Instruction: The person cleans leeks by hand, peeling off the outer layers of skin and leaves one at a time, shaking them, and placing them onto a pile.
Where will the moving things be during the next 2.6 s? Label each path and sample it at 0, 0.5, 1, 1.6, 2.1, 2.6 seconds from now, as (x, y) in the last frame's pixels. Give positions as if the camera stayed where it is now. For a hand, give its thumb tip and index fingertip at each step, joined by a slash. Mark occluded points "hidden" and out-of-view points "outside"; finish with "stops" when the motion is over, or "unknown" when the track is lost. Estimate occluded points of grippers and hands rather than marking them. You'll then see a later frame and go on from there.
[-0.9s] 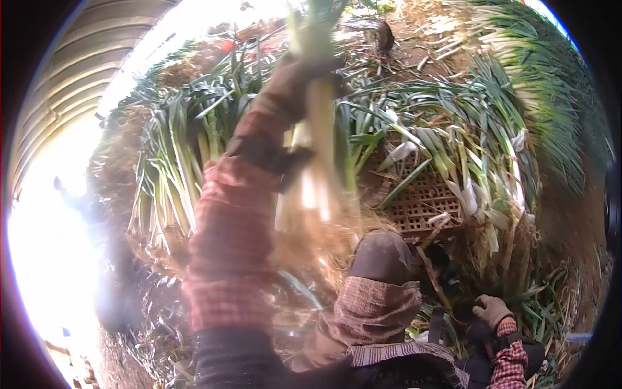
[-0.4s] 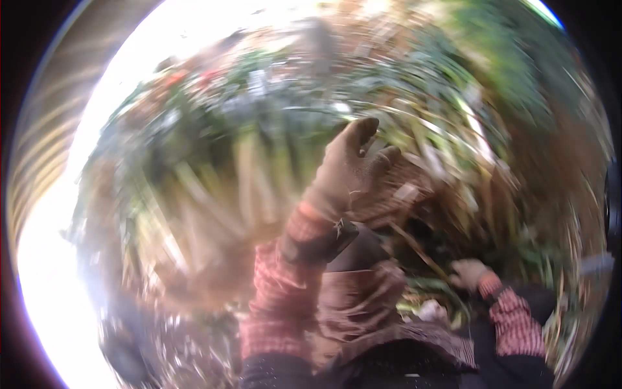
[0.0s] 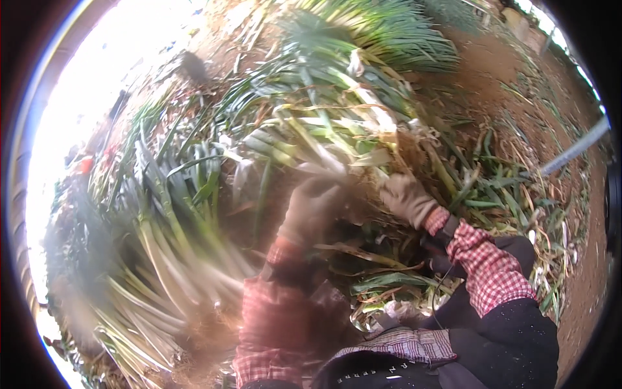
bunch of unpeeled leeks: (301, 154) (274, 162) (274, 166) (275, 172) (302, 165) (281, 173)
long white-stemmed leek: hidden (335, 140) (329, 168) (315, 203) (333, 177) (322, 208)
left hand: (343, 187)/(347, 184) (321, 168)/(317, 167) (284, 164)/(297, 168) (266, 155)/(293, 155) (315, 189)/(319, 189) (306, 181)/(315, 181)
right hand: (383, 192)/(382, 186) (366, 152)/(358, 144) (375, 215)/(372, 203) (406, 308)/(406, 289) (367, 262)/(364, 238) (366, 254)/(366, 248)

